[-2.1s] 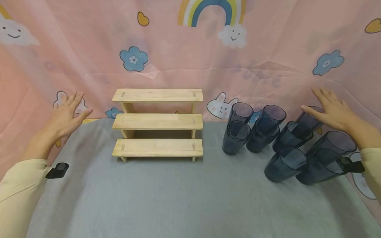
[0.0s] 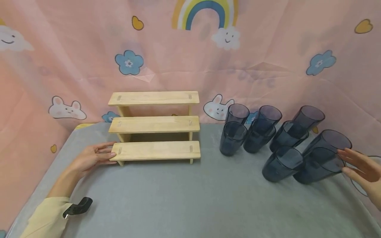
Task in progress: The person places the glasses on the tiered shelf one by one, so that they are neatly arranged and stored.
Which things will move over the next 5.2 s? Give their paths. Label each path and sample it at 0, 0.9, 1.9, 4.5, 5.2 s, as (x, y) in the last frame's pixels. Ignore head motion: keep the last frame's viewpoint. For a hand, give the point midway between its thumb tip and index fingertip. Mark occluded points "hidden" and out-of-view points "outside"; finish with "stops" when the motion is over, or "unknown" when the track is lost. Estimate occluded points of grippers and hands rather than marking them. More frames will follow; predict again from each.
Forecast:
dark translucent glass: (318, 166) (318, 166) (319, 166) hidden (266, 108)
right hand: (347, 157) (324, 164) (326, 162) unknown

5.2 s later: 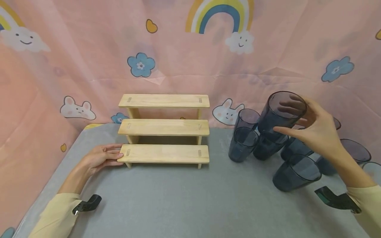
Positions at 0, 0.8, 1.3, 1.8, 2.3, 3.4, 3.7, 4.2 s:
dark translucent glass: (281, 114) (232, 98) (202, 91) (170, 85) (147, 82) (125, 80) stops
right hand: (287, 113) (238, 96) (210, 88) (178, 85) (156, 79) (138, 84) (140, 87) (149, 80)

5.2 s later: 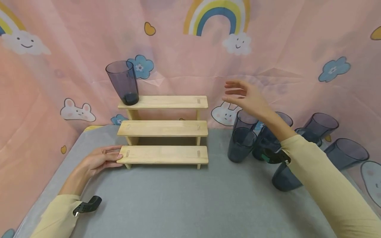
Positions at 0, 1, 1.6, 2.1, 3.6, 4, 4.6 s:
dark translucent glass: (344, 155) (344, 155) (344, 155) (340, 156) hidden hidden (284, 98)
right hand: (229, 91) (322, 114) (367, 144) (362, 154) unknown

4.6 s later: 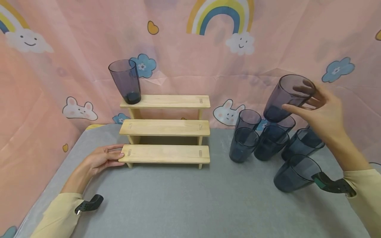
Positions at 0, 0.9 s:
dark translucent glass: (288, 98) (226, 88)
right hand: (298, 94) (237, 85)

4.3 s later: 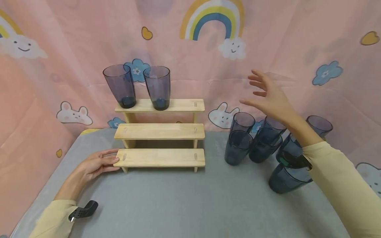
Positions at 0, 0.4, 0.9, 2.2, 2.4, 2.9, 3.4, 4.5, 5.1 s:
dark translucent glass: (317, 128) (317, 128) (317, 128) (317, 130) (320, 124) (314, 102) (282, 93) (227, 91) (197, 87)
right hand: (249, 85) (283, 93) (323, 107) (327, 125) (329, 119) (324, 97) (293, 87) (238, 85) (208, 80)

